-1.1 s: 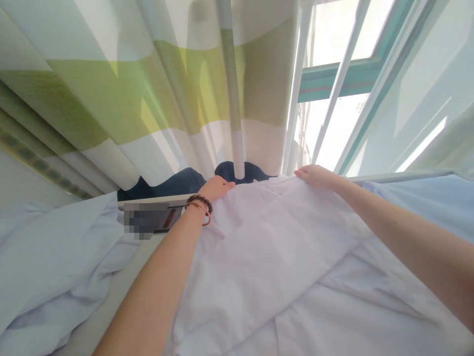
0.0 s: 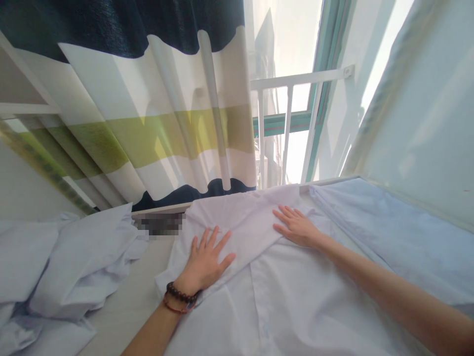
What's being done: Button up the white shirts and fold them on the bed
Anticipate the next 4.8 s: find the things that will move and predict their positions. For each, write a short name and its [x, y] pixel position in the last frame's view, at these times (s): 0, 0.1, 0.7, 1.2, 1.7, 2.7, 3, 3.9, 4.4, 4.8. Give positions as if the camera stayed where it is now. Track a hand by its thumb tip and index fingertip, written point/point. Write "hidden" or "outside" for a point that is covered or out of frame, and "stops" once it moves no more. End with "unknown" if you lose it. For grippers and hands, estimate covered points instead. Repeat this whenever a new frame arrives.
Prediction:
white button-up shirt: [267, 277] [268, 277] [269, 260] [271, 257] [273, 262] [273, 272] [276, 280] [277, 290] [268, 293] [269, 292]
left hand: [230, 255]/[229, 234] [233, 256]/[230, 235] [215, 199]/[216, 195] [224, 191]/[221, 185] [221, 197]/[222, 197] [219, 267]/[225, 249] [197, 300]/[201, 289] outside/[158, 332] [136, 354]/[133, 338] outside/[142, 347]
right hand: [276, 227]/[274, 213] [275, 224]/[274, 210] [287, 186]/[286, 187] [275, 181]/[274, 175] [280, 191]/[275, 190] [294, 232]/[290, 219] [301, 241]/[295, 230] [228, 309]/[221, 298] [234, 353]/[226, 306] outside

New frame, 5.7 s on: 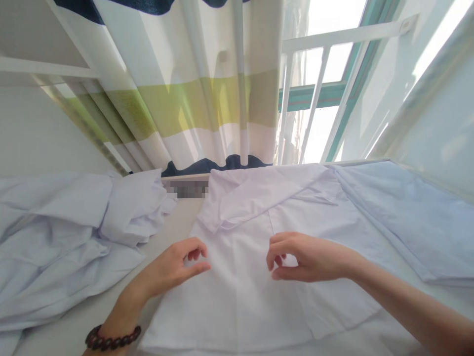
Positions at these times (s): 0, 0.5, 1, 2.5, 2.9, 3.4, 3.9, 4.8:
left hand: [206, 261]/[200, 259] [189, 281]/[182, 276] [209, 351]/[211, 336] [267, 275]/[277, 245] [275, 338]/[273, 337] [269, 306]/[273, 318] [290, 248]/[291, 224] [338, 297]/[349, 276]
right hand: [274, 281]/[274, 280] [289, 333]/[290, 335] [287, 340]/[280, 343] [323, 333]/[323, 322] [326, 338]/[327, 343] [317, 299]/[308, 308] [301, 223]/[299, 204] [356, 244]/[356, 243]

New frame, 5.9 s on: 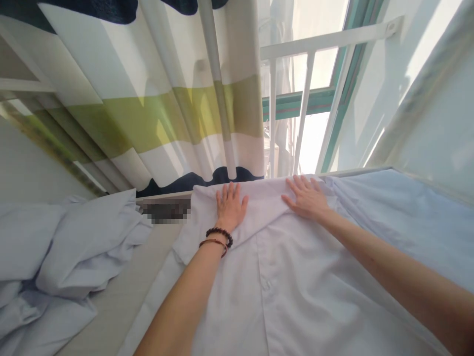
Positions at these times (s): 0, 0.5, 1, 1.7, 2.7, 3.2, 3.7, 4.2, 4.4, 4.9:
white button-up shirt: [270, 267] [272, 262] [267, 258] [262, 261] [264, 272] [262, 262] [269, 266] [282, 273] [280, 272] [277, 275]
left hand: [245, 197]/[237, 185] [246, 186]/[236, 185] [241, 179]/[239, 184] [245, 194]/[241, 181] [260, 241]/[266, 222] [305, 324]/[322, 298] outside outside outside outside
right hand: [283, 195]/[288, 178] [277, 183]/[280, 182] [277, 172]/[278, 178] [275, 187]/[280, 174] [317, 232]/[310, 217] [349, 271]/[333, 251] [386, 320]/[393, 320] outside/[432, 345] outside outside

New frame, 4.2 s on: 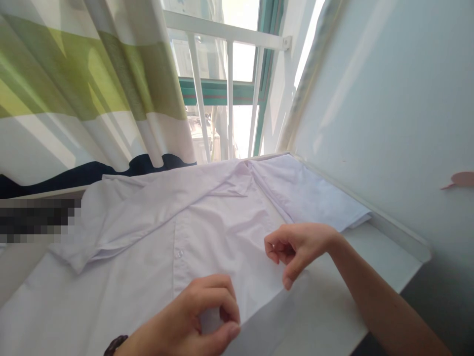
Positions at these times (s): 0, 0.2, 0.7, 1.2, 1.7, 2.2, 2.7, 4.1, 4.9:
white button-up shirt: [185, 252] [183, 252] [183, 255] [191, 263] [187, 270] [189, 276] [189, 266] [185, 276] [188, 298]
left hand: [232, 323]/[231, 334] [226, 305]/[221, 316] [229, 333]/[234, 329] [196, 267]/[200, 237] [191, 282]/[193, 245] [160, 239]/[162, 215] [128, 268]/[134, 248] [90, 308]/[113, 270] outside/[128, 288]
right hand: [291, 297]/[279, 263] [285, 294]/[279, 278] [306, 350]/[299, 319] [238, 245]/[237, 220] [209, 231]/[216, 206] [206, 228]/[212, 215] [212, 219]/[216, 201] [226, 217]/[225, 205] [215, 251]/[212, 227]

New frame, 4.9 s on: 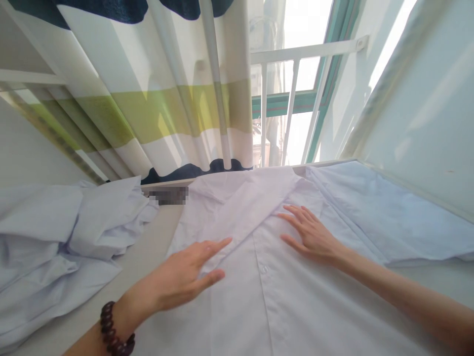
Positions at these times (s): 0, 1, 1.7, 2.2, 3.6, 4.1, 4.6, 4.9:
white button-up shirt: [265, 262] [259, 251] [255, 245] [257, 245] [254, 246] [256, 242] stops
left hand: [219, 272]/[229, 241] [239, 227]/[237, 218] [221, 204]/[219, 196] [223, 205]/[221, 196] [189, 205]/[190, 201] [188, 204]/[189, 203] [186, 206]/[195, 205] [184, 208]/[189, 206]
right hand: [282, 235]/[277, 216] [261, 216]/[265, 207] [254, 203]/[256, 195] [254, 203]/[256, 194] [247, 202]/[247, 198] [215, 208]/[214, 210] [215, 214]/[215, 216] [215, 214]/[215, 216]

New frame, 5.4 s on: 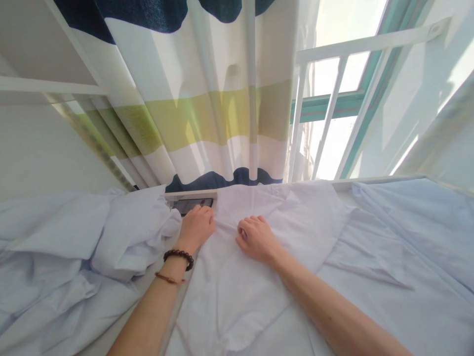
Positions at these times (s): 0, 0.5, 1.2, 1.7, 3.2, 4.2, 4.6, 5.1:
white button-up shirt: [293, 275] [295, 274] [296, 276] [298, 277] [301, 283] [306, 290] [293, 273] [296, 286]
left hand: [210, 218]/[216, 217] [230, 217]/[229, 205] [212, 217]/[209, 207] [201, 219]/[193, 210] [265, 240]/[267, 223] [275, 240]/[273, 220] [281, 236]/[279, 219] [258, 272]/[266, 246]
right hand: [241, 234]/[240, 235] [245, 225]/[249, 211] [243, 228]/[249, 212] unknown

